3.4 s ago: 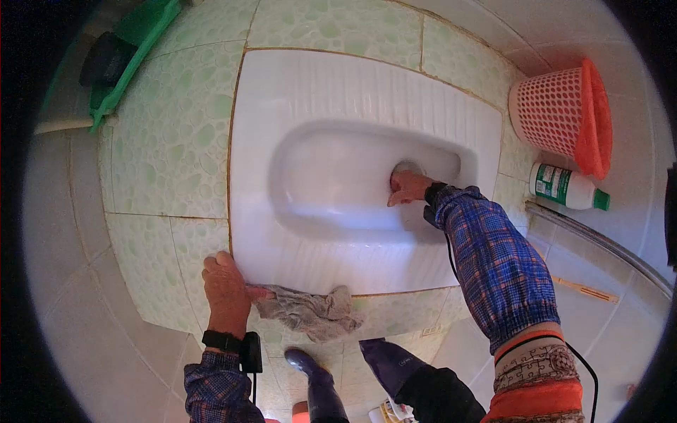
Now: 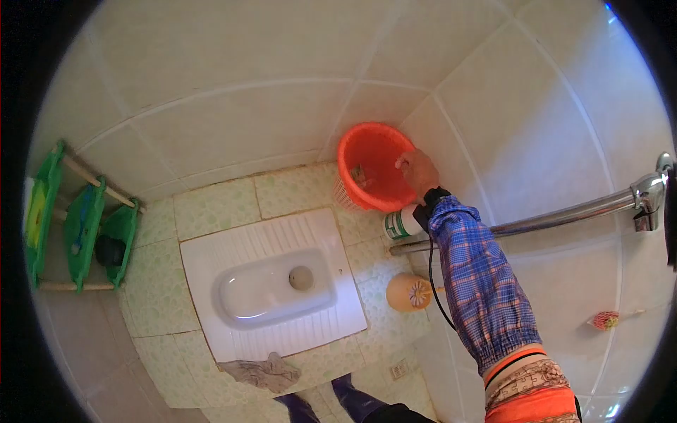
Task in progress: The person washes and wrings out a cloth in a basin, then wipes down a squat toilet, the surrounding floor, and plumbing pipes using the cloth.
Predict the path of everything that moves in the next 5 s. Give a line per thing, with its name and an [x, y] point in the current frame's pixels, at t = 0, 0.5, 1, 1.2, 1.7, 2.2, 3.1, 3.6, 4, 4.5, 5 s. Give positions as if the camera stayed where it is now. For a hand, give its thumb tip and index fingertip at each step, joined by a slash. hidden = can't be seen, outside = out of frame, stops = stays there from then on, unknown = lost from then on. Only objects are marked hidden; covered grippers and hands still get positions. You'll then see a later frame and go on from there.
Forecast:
gray cleaning cloth: [264, 372] [264, 372] [264, 372] [264, 372] [250, 364] [288, 258] [311, 265] [284, 269] [273, 276] [273, 293] [257, 288]

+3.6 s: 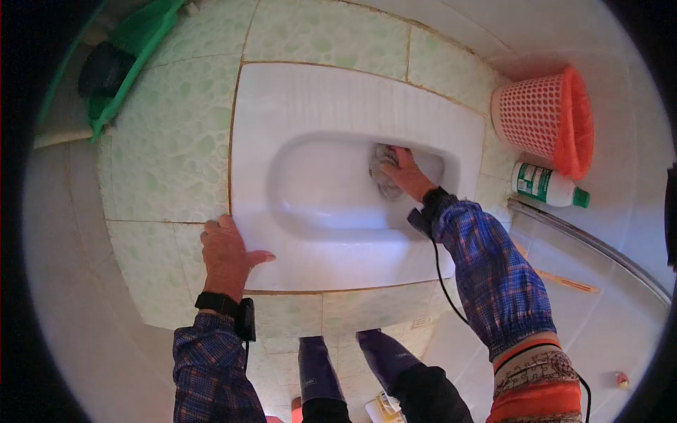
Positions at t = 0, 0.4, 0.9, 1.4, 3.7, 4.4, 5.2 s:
gray cleaning cloth: [384, 171] [372, 179] [360, 202] [343, 189] hidden hidden outside
right hand: [384, 170]/[381, 152] [376, 191]/[365, 168] [362, 204]/[353, 202] [346, 195]/[336, 187] unknown

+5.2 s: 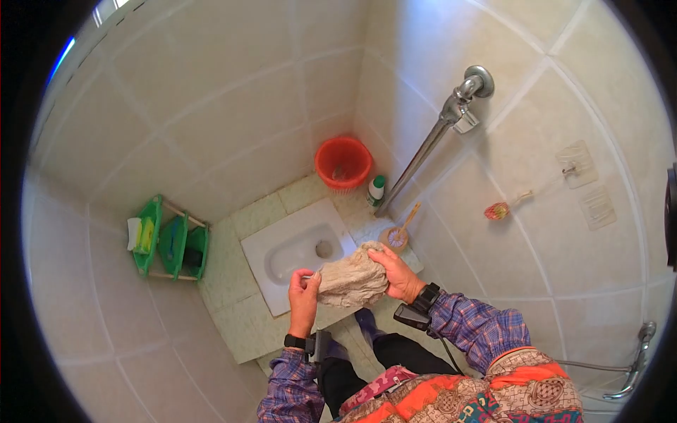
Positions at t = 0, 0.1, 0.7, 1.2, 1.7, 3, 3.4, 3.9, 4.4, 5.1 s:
gray cleaning cloth: [351, 279] [355, 268] [418, 158] [470, 87] [464, 114] [492, 132] [489, 119] [486, 75] [477, 85] [413, 150]
left hand: [315, 276]/[311, 275] [320, 271]/[316, 267] [396, 151]/[415, 140] [482, 129]/[486, 101] [459, 139]/[471, 120] [492, 127]/[492, 119] [503, 149]/[502, 140] [485, 84]/[478, 75] [464, 100]/[470, 90] [419, 158]/[417, 153]
right hand: [370, 252]/[361, 247] [372, 249]/[363, 242] [469, 250]/[468, 237] [532, 279]/[531, 273] [510, 283]/[508, 279] [495, 302]/[493, 299] [490, 296]/[486, 294] [493, 298]/[490, 295] [487, 302]/[485, 299] [486, 302]/[484, 300]

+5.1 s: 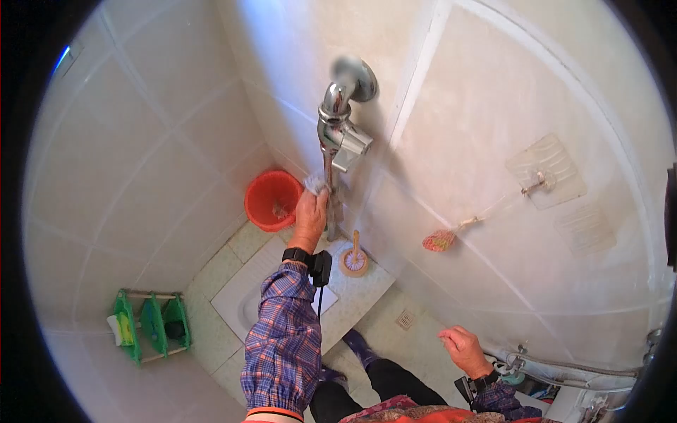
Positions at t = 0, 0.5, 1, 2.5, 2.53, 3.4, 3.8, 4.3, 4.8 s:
gray cleaning cloth: [315, 185] [319, 160] [319, 180] [317, 221] [319, 225] [325, 233] [344, 231] [343, 240] [307, 249]
left hand: [323, 193]/[322, 186] [346, 175]/[333, 151] [345, 187]/[334, 171] [327, 230]/[321, 221] [326, 234]/[320, 225] [305, 223]/[320, 217] [318, 227]/[323, 221] [339, 240]/[329, 236] [293, 245]/[298, 237]
right hand: [446, 339]/[443, 336] [445, 332]/[442, 330] [451, 350]/[448, 346] [465, 406]/[464, 401] [465, 410]/[464, 405] [443, 410]/[442, 406] [451, 390]/[448, 387] [448, 382]/[446, 379] [419, 395]/[415, 391]

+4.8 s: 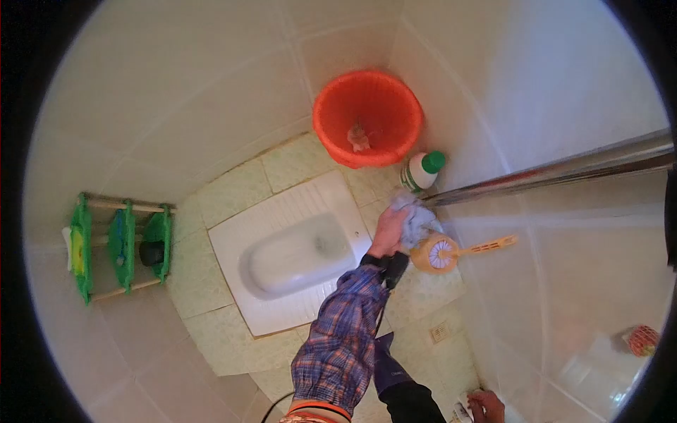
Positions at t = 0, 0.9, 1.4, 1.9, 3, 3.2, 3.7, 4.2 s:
gray cleaning cloth: [416, 218] [282, 365] [263, 272] [296, 252] [267, 316] [262, 285] [246, 285] [245, 279]
left hand: [403, 208]/[409, 201] [275, 375]/[281, 363] [246, 358]/[251, 355] [264, 380]/[270, 379] [260, 286]/[278, 287] [248, 286]/[269, 287] [250, 293]/[262, 288] [259, 290]/[255, 276]
right hand: [475, 403]/[473, 398] [295, 372]/[293, 359] [267, 292]/[272, 281] [287, 275]/[287, 263] [271, 337]/[261, 330] [266, 274]/[261, 264] [235, 277]/[232, 269] [219, 256]/[224, 262]

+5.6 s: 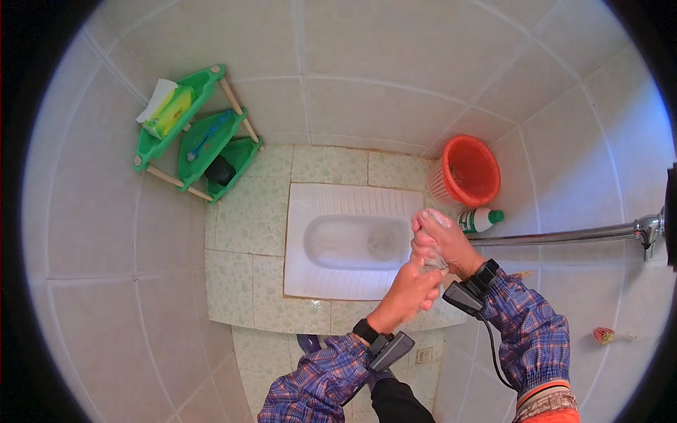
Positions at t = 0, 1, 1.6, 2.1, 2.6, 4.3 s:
gray cleaning cloth: [434, 262] [467, 304] [456, 274] [455, 262] [457, 252] hidden
chrome flush valve handle: [648, 246] [648, 246] [648, 246] [648, 246] [648, 246] [653, 261]
left hand: [443, 272]/[442, 265] [473, 291]/[478, 291] [464, 283]/[455, 286] [458, 260]/[448, 258] [451, 249]/[443, 242] [316, 390]/[301, 359]
right hand: [421, 215]/[417, 228] [498, 231]/[489, 269] [452, 220]/[458, 250] [475, 209]/[472, 229] [482, 210]/[475, 227] [647, 251]/[634, 251]

